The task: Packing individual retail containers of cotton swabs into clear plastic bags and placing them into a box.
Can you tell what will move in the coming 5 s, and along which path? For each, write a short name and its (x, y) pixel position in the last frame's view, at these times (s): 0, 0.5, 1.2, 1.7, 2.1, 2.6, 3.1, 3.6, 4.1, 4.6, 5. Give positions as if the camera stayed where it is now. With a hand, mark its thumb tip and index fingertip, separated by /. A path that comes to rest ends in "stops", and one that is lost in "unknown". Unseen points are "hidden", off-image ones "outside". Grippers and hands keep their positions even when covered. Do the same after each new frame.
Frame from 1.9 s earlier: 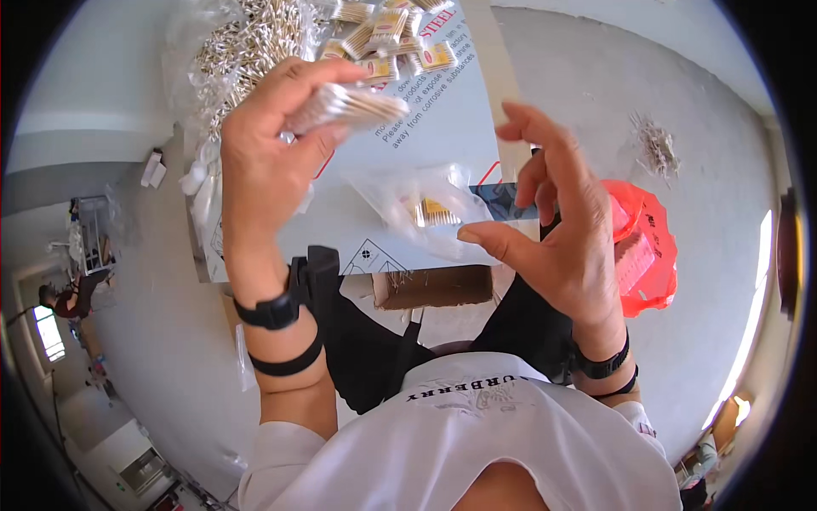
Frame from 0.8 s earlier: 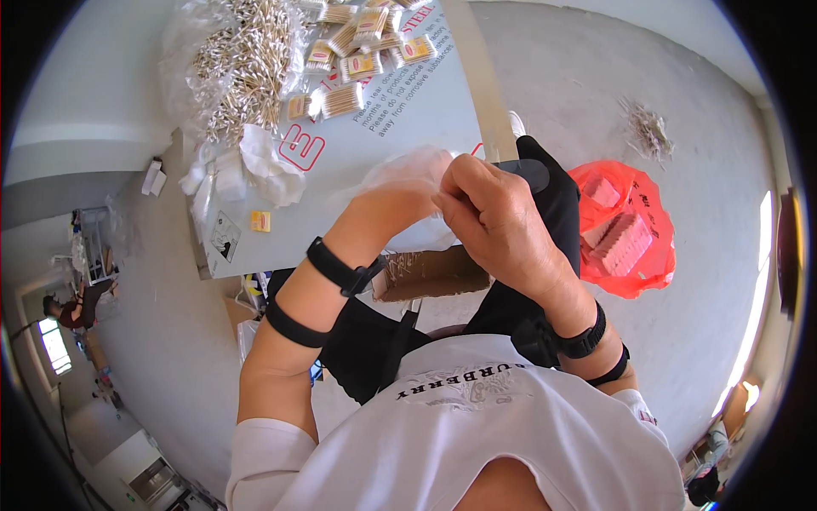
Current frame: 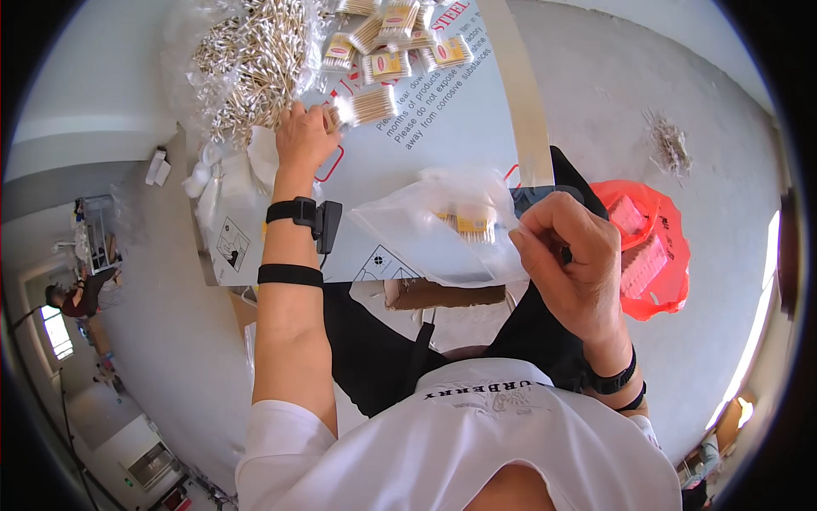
clear plastic zip bag: (444, 227) (436, 227) (455, 232) (454, 228) (483, 221) (482, 212) (485, 213) (486, 210) (461, 241) (466, 231) (462, 218)
cotton swab pack with yellow label: (327, 118) (320, 161) (460, 238) (455, 264) hidden hidden hidden hidden hidden hidden hidden
cotton swab pack with yellow label: (371, 105) (371, 105) (371, 105) (371, 105) (371, 105) (371, 105) (371, 105) (371, 105) (371, 105) (360, 131) (485, 320)
left hand: (328, 138)/(321, 112) (328, 153)/(310, 130) (441, 221)/(446, 214) (375, 227)/(359, 186) (406, 224)/(399, 216) (418, 229)/(411, 224) (415, 228)/(414, 218) (422, 231)/(423, 219) (353, 143)/(343, 120) (358, 145)/(350, 121) (389, 256)/(400, 222)
right hand: (522, 236)/(538, 242) (513, 236)/(531, 239) (502, 226)/(516, 231) (522, 243)/(530, 238) (479, 246)/(478, 245) (464, 221)/(447, 212) (478, 219)/(466, 207) (470, 217)/(460, 205) (524, 300)/(553, 269) (553, 241)/(565, 222) (537, 207)/(545, 213)

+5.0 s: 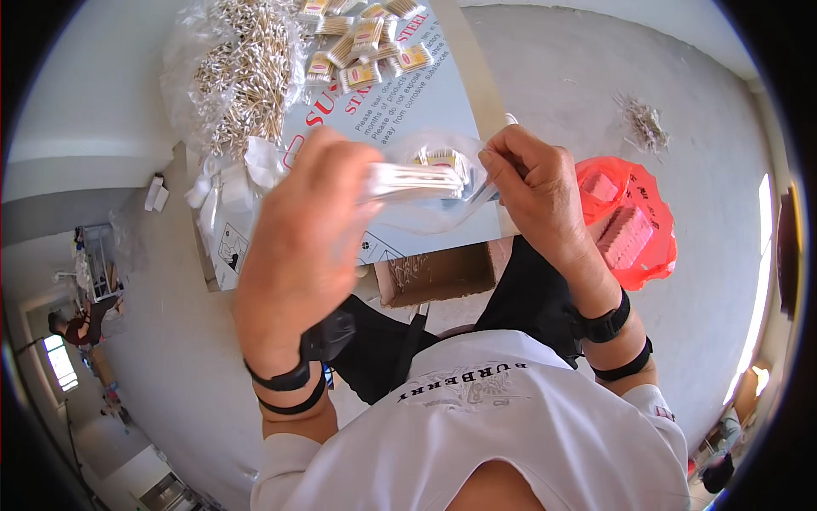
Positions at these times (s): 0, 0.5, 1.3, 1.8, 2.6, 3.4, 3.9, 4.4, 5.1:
clear plastic zip bag: (431, 185) (434, 166) (433, 157) (426, 176) (447, 164) (432, 163) (439, 162) (462, 176) (451, 167)
cotton swab pack with yellow label: (411, 180) (455, 171) hidden hidden hidden hidden hidden hidden hidden
cotton swab pack with yellow label: (412, 57) (412, 57) (418, 67) (402, 118) (459, 187) hidden hidden hidden hidden
cotton swab pack with yellow label: (359, 75) (359, 75) (359, 75) (359, 75) (359, 75) (346, 87) (327, 94) (458, 158) (450, 166)
left hand: (362, 200)/(367, 167) (447, 157)/(448, 152) (412, 78)/(419, 59) (400, 122)/(392, 94) (432, 192)/(443, 190) (346, 86)/(322, 98) (324, 104)/(304, 92) (442, 169)/(444, 144) (427, 166)/(433, 147)
right hand: (488, 159)/(497, 164) (488, 164)/(497, 167) (500, 166)/(504, 162) (495, 174)/(500, 173) (485, 168)/(493, 170) (496, 180)/(501, 180) (498, 166)/(505, 171) (494, 172)/(505, 172) (488, 167)/(493, 166)

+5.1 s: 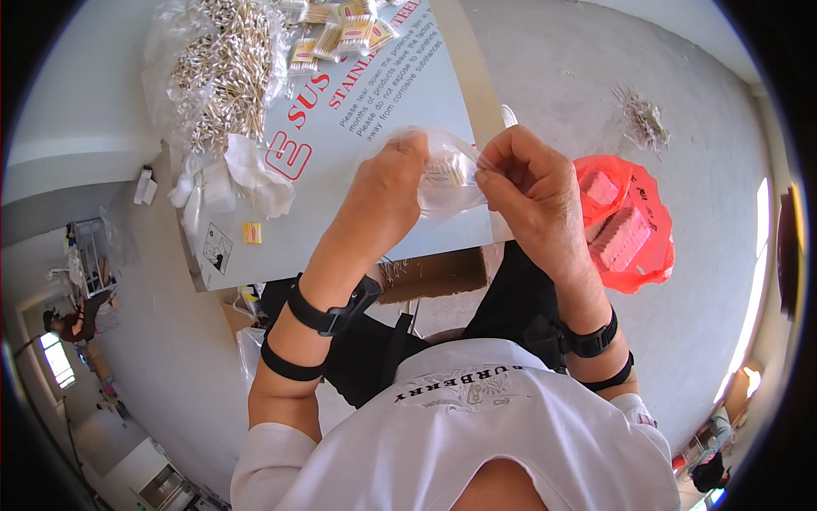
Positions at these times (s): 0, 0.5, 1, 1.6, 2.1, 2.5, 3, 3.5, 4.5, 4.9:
clear plastic zip bag: (440, 176) (434, 167) (416, 168) (423, 171) (436, 181) (417, 185) (438, 158) (442, 169) (438, 176) (423, 159)
cotton swab pack with yellow label: (357, 31) (357, 31) (351, 34) (319, 93) (438, 171) (400, 187) (400, 187) (400, 187) (400, 187) hidden
left hand: (415, 170)/(422, 150) (426, 166)/(429, 155) (350, 29)/(330, 40) (303, 108)/(298, 81) (402, 189)/(413, 174) (348, 175)/(328, 153) (360, 167)/(352, 166) (355, 195)/(343, 160) (421, 225)/(396, 135) (425, 180)/(409, 148)
right hand: (482, 178)/(487, 176) (473, 172)/(483, 172) (485, 183)/(498, 183) (485, 169)/(495, 176) (477, 166)/(482, 174) (483, 169)/(495, 161) (404, 194)/(395, 186) (420, 198)/(420, 176) (501, 204)/(510, 125) (449, 155)/(440, 155)

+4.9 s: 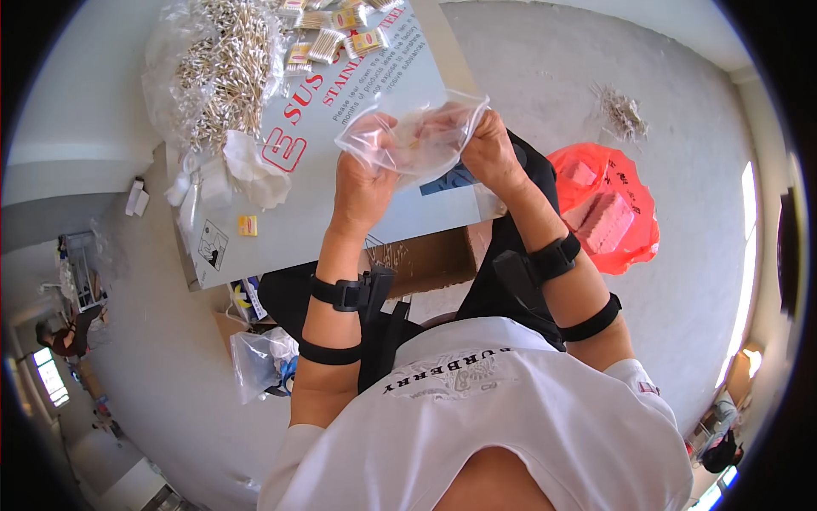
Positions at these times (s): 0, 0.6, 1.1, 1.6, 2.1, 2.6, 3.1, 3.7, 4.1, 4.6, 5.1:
clear plastic zip bag: (415, 141) (398, 172) (406, 176) (401, 178) (406, 175) (430, 177) (430, 172) (438, 167) (432, 170) (414, 168) (423, 177)
left hand: (417, 160)/(402, 131) (370, 162)/(363, 173) (391, 176)/(381, 183) (380, 180)/(384, 166) (397, 174)/(389, 155) (417, 172)/(393, 147) (431, 176)/(414, 141) (436, 167)/(418, 139) (411, 161)/(414, 145) (401, 154)/(405, 140) (399, 156)/(407, 135)
right hand: (438, 136)/(430, 135) (452, 139)/(462, 120) (429, 183)/(433, 134) (408, 204)/(405, 154) (411, 192)/(420, 139) (477, 156)/(480, 137) (451, 157)/(470, 135) (454, 170)/(475, 139) (455, 156)/(474, 128) (422, 202)/(433, 142) (441, 192)/(471, 138)

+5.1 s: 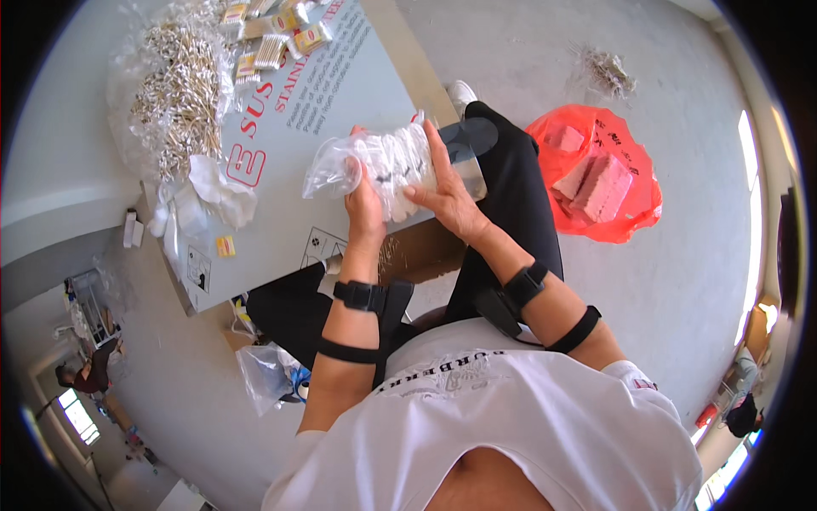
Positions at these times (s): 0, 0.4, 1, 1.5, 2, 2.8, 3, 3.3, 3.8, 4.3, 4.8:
clear plastic zip bag: (383, 170) (383, 162) (385, 154) (432, 150) (403, 157) (442, 167) (447, 172) (450, 162) (452, 161) (410, 151) (358, 161)
left hand: (352, 153)/(361, 128) (359, 144)/(355, 126) (357, 127)/(362, 105) (443, 161)/(449, 132) (433, 160)/(408, 102) (441, 196)/(417, 149) (436, 194)/(421, 151) (428, 199)/(415, 154) (457, 213)/(434, 140) (413, 145)/(403, 141) (353, 160)/(355, 160)
right hand: (403, 183)/(429, 118) (412, 153)/(439, 105) (421, 151)/(424, 120) (454, 170)/(444, 116) (413, 189)/(398, 160) (441, 204)/(419, 155) (439, 192)/(414, 155) (445, 188)/(428, 159) (458, 188)/(447, 157) (500, 129)/(497, 124) (377, 191)/(363, 144)

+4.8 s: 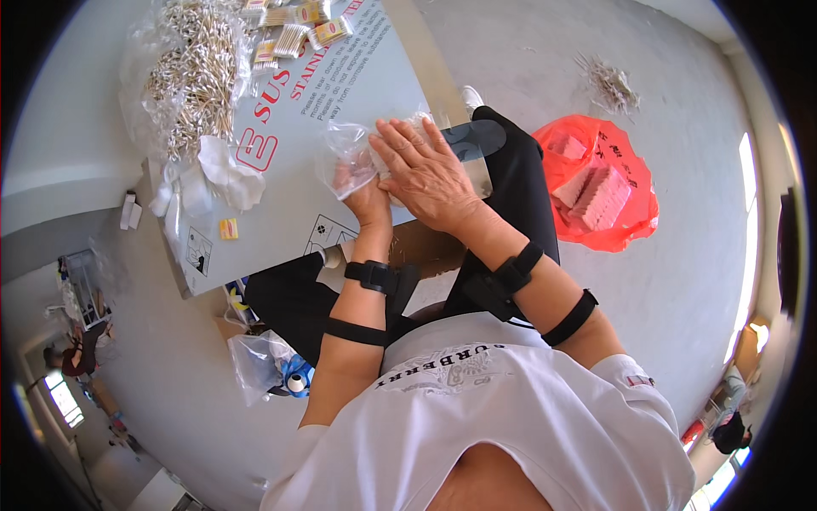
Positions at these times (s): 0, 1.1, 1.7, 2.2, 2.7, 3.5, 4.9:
clear plastic zip bag: (370, 153) (386, 145) (409, 151) (388, 149) (413, 152) stops
left hand: (364, 153)/(365, 153) (379, 142)/(374, 149) (396, 146)/(383, 143) (392, 150)/(380, 153) (389, 146)/(379, 152) (395, 143)/(379, 152) (400, 143)/(389, 149)
right hand: (388, 183)/(378, 137) (401, 158)/(399, 114) (444, 134)/(434, 111) (405, 151)/(418, 97) (454, 156)/(441, 122) (445, 165)/(433, 138) (440, 136)/(442, 102)

